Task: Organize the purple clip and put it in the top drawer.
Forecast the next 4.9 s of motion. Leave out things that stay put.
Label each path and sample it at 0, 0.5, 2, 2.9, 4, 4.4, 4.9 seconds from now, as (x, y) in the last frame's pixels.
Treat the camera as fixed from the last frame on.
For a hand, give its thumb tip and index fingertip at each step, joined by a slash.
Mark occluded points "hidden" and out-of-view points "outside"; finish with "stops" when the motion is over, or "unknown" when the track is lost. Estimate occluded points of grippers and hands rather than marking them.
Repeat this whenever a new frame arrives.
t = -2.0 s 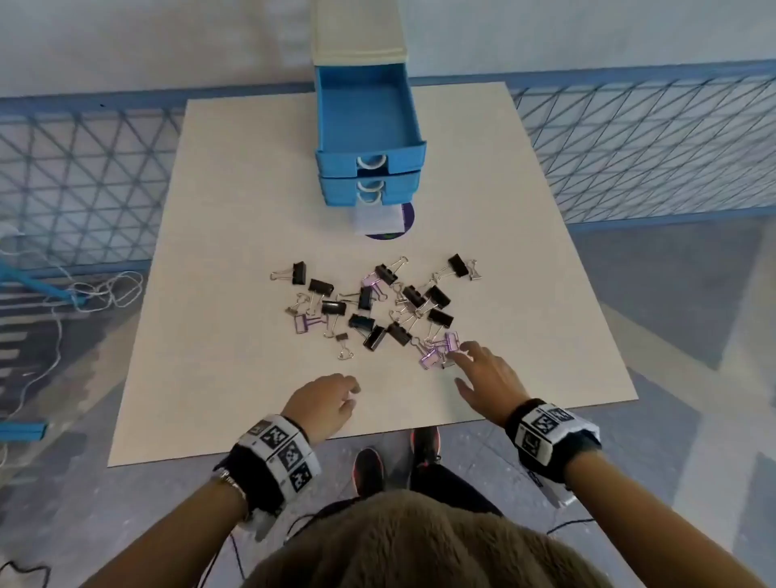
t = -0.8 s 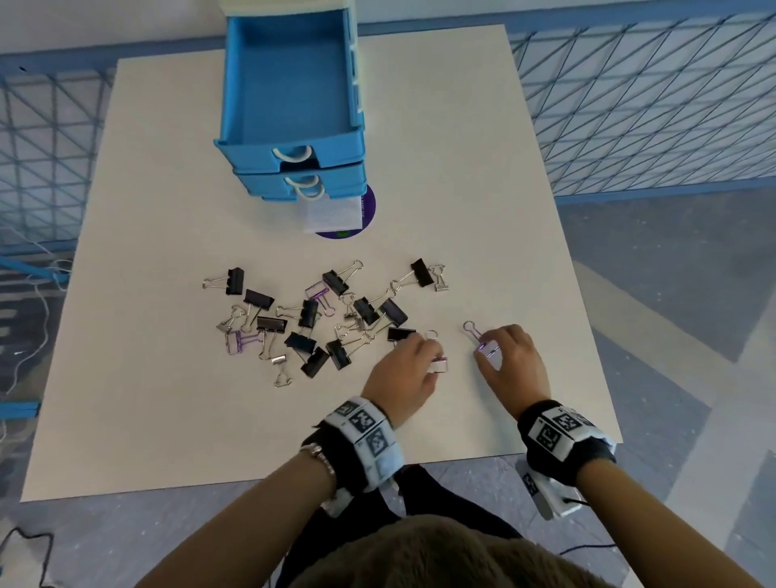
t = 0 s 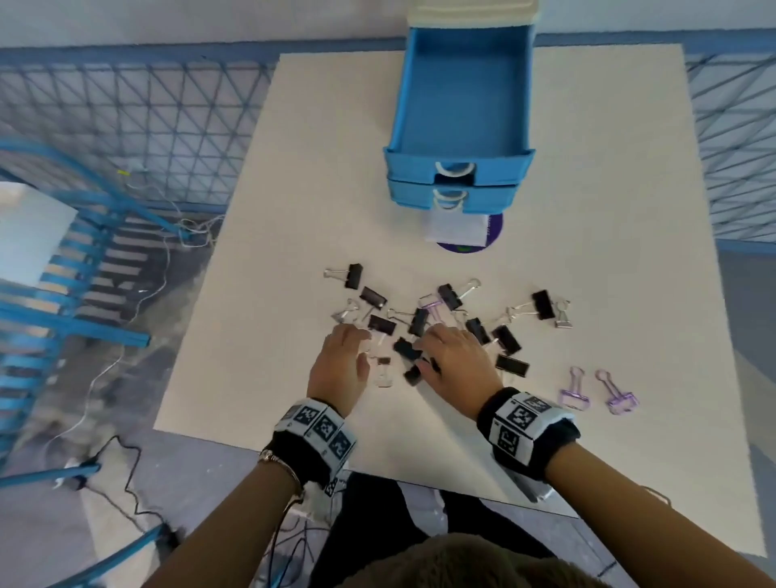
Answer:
purple binder clip: (345, 346) (340, 355) (564, 432) hidden (577, 432) stops
purple binder clip: (429, 303) (434, 306) (602, 434) hidden (609, 434) stops
black binder clip: (512, 365) (512, 365) (512, 365) (515, 367) (437, 387) (399, 377) hidden
black binder clip: (506, 339) (506, 339) (506, 339) (514, 342) (434, 338) stops
left hand: (360, 363)/(369, 341) (322, 380)/(335, 354) (558, 429)/(569, 419) (511, 392)/(535, 350) (412, 423)/(429, 420) (376, 398)/(385, 407) (382, 380)/(395, 357)
right hand: (421, 361)/(418, 350) (442, 314)/(438, 293) (606, 429)/(604, 419) (565, 417)/(571, 396) (477, 412)/(476, 374) (439, 416)/(453, 371) (401, 402)/(420, 360)

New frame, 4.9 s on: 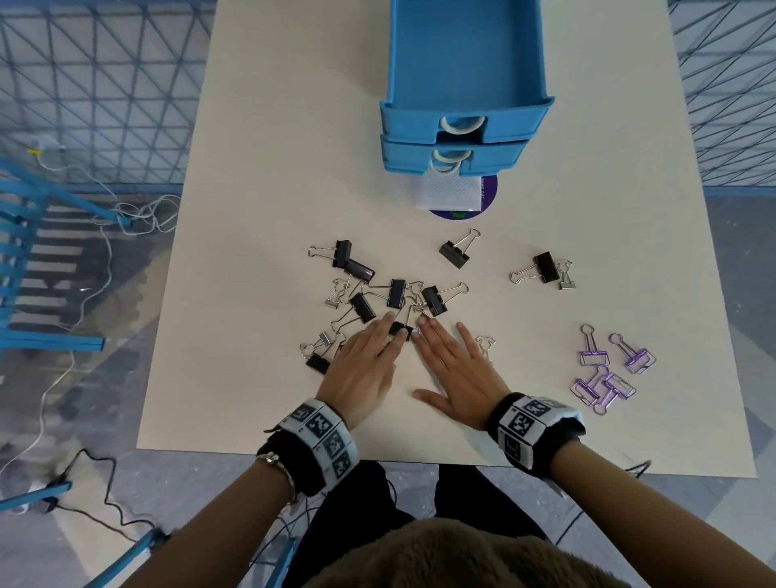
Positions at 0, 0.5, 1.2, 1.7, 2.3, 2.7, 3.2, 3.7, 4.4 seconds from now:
black binder clip: hidden hidden (381, 365) hidden hidden hidden (370, 389) (432, 372) (432, 372)
black binder clip: (400, 329) (390, 329) (375, 330) stops
silver binder clip: (323, 342) (323, 342) (337, 342) (347, 342) (322, 324) (302, 332) (317, 385) (364, 375) (449, 396)
silver binder clip: (337, 293) (337, 293) (337, 293) (337, 293) (319, 288) (285, 320) (327, 402) (412, 404) (504, 396)
left hand: (390, 364)/(398, 337) (400, 344)/(402, 322) (340, 366)/(347, 341) (299, 365)/(314, 355) (252, 364)/(266, 332) (247, 394)/(256, 366) (277, 455)/(289, 410) (371, 453)/(378, 410) (474, 464)/(483, 435)
right hand: (412, 383)/(423, 337) (428, 374)/(434, 346) (450, 390)/(449, 364) (348, 356)/(348, 326) (300, 346)/(311, 312) (310, 376)/(299, 340) (354, 480)/(343, 432) (453, 490)/(426, 429) (520, 466)/(513, 417)

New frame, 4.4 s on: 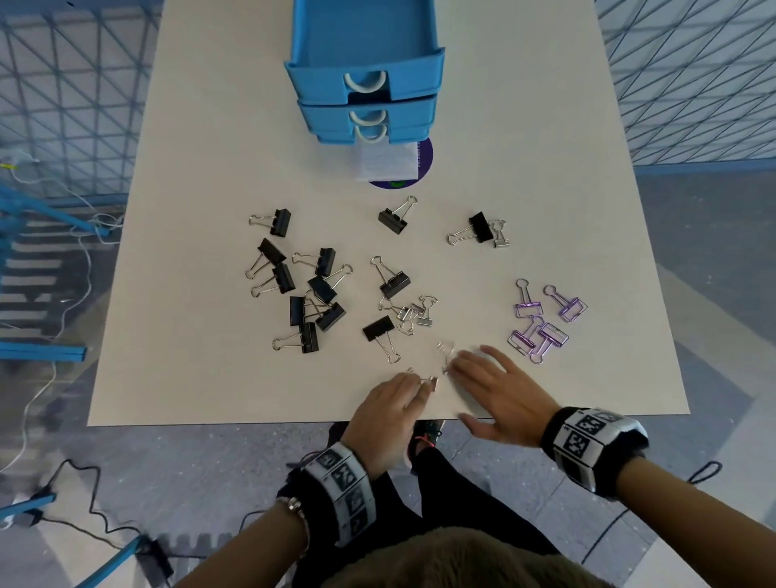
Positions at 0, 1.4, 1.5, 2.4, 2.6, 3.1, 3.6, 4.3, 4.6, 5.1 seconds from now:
black binder clip: (392, 221) (392, 221) (392, 221) (392, 221) (392, 221) (354, 224) (275, 255) (270, 260) stops
black binder clip: (480, 227) (480, 227) (480, 227) (480, 227) (480, 227) (438, 221) (319, 246) (317, 263) stops
black binder clip: (378, 329) (294, 340) (288, 341) (276, 350) stops
black binder clip: (394, 285) (376, 264) (364, 255) hidden hidden hidden (287, 278) stops
silver binder clip: (500, 234) (500, 234) (500, 234) (500, 234) (500, 234) (500, 234) (500, 234) (497, 224) (454, 238) (418, 270)
left hand: (411, 414)/(425, 390) (329, 297)/(326, 251) (324, 284)/(320, 239) (300, 261)/(308, 242) (369, 256)/(381, 218) (355, 258)/(363, 218) (277, 280)/(285, 251) (403, 362)/(418, 308) (401, 361)/(400, 311) (413, 346)/(398, 301)
right hand: (459, 416)/(456, 373) (342, 312)/(368, 290) (329, 302)/(355, 282) (330, 274)/(348, 241) (410, 247)/(440, 217) (400, 251)/(432, 225) (288, 288)/(313, 253) (480, 269)/(493, 235) (438, 285)/(445, 253) (427, 356)/(439, 313)

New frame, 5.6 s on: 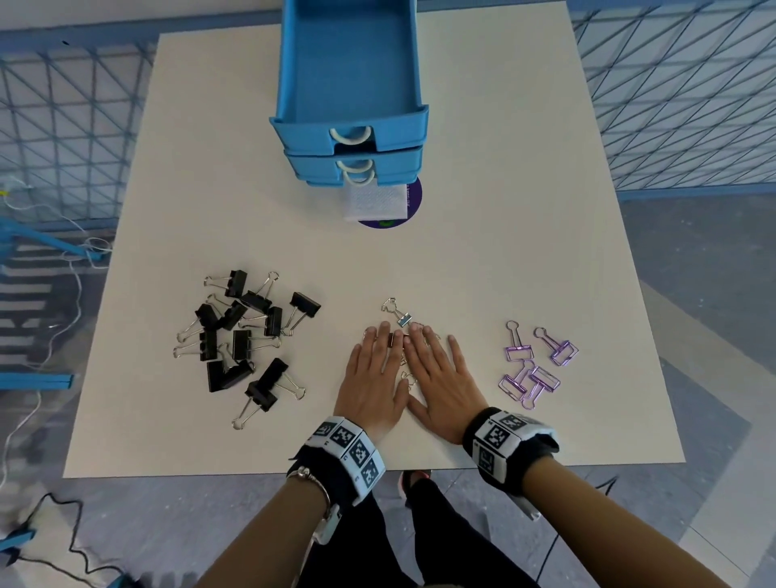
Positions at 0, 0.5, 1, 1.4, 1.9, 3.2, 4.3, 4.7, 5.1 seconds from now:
purple binder clip: (561, 350) (561, 350) (561, 350) (561, 350) (561, 350) (553, 336) (559, 273) (425, 75) (385, 70)
purple binder clip: (518, 349) (518, 349) (518, 349) (518, 349) (518, 349) (518, 349) (483, 290) (348, 73) (321, 56)
purple binder clip: (513, 386) (513, 386) (513, 386) (513, 386) (513, 386) (513, 386) (495, 318) (363, 98) (342, 84)
purple binder clip: (543, 381) (543, 381) (543, 381) (543, 381) (543, 381) (537, 354) (543, 295) (409, 105) (385, 104)
left hand: (404, 377)/(395, 336) (463, 378)/(464, 333) (530, 414)/(518, 359) (517, 382)/(505, 338) (408, 378)/(407, 349) (410, 403)/(410, 373) (490, 327)/(487, 326) (355, 114)/(350, 110) (332, 75)/(333, 65)
right hand: (404, 389)/(413, 343) (490, 373)/(504, 336) (533, 370)/(539, 340) (522, 344)/(528, 321) (521, 343)/(532, 307) (542, 346)/(547, 349) (551, 291)/(556, 290) (416, 94)/(422, 91) (387, 54)/(394, 27)

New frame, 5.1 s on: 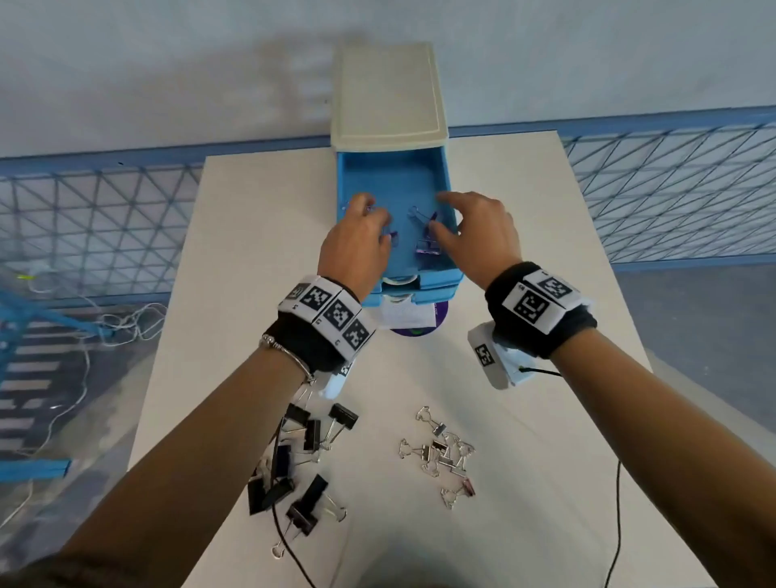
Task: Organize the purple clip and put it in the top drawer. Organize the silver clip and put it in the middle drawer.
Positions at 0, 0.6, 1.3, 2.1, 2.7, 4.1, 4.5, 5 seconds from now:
blue plastic drawer: (394, 206) (394, 206) (395, 217) (392, 184) (392, 159) hidden hidden hidden
silver binder clip: (461, 491) (461, 491) (461, 491) (461, 491) (461, 491) (459, 491) (479, 480) hidden
left hand: (384, 232)/(384, 222) (387, 389)/(396, 368) (412, 511)/(396, 475) (414, 522)/(397, 481) (414, 520)/(399, 477) (414, 460)/(419, 444) (423, 443)/(417, 429) (423, 440)/(442, 416)
right hand: (434, 220)/(437, 195) (443, 276)/(459, 241) (436, 273)/(462, 221) (424, 202)/(464, 128) (427, 158)/(462, 108) (458, 499)/(472, 468) (486, 485)/(488, 476) (482, 473)/(470, 454)

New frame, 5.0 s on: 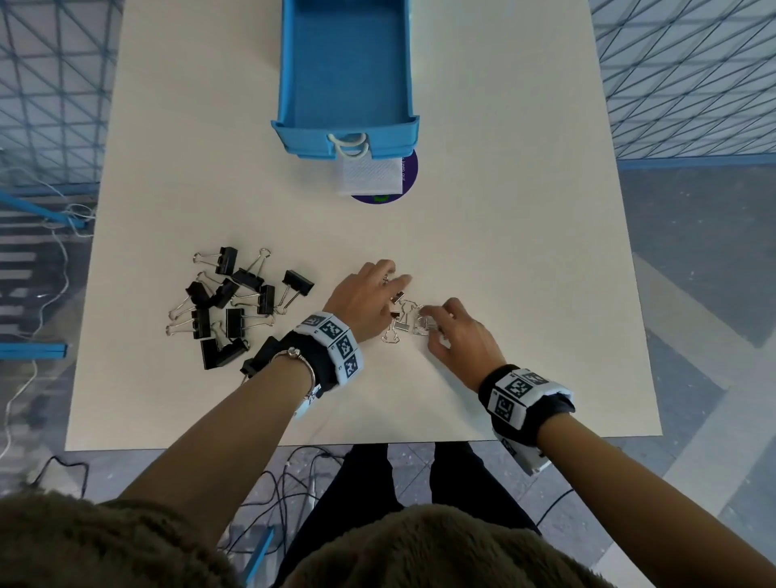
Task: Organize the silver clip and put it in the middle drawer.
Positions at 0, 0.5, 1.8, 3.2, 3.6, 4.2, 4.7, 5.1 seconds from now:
left hand: (379, 307)/(400, 285) (365, 315)/(391, 305) (340, 206)/(362, 177) (376, 369)/(396, 344) (390, 347)/(395, 324) (367, 200)/(372, 186) (345, 113)/(358, 97) (395, 372)/(391, 315)
right hand: (434, 336)/(424, 319) (420, 339)/(419, 326) (432, 320)/(429, 322) (404, 146)/(400, 137) (390, 80)/(371, 52) (441, 251)/(427, 247) (447, 286)/(443, 275) (411, 166)/(436, 129)

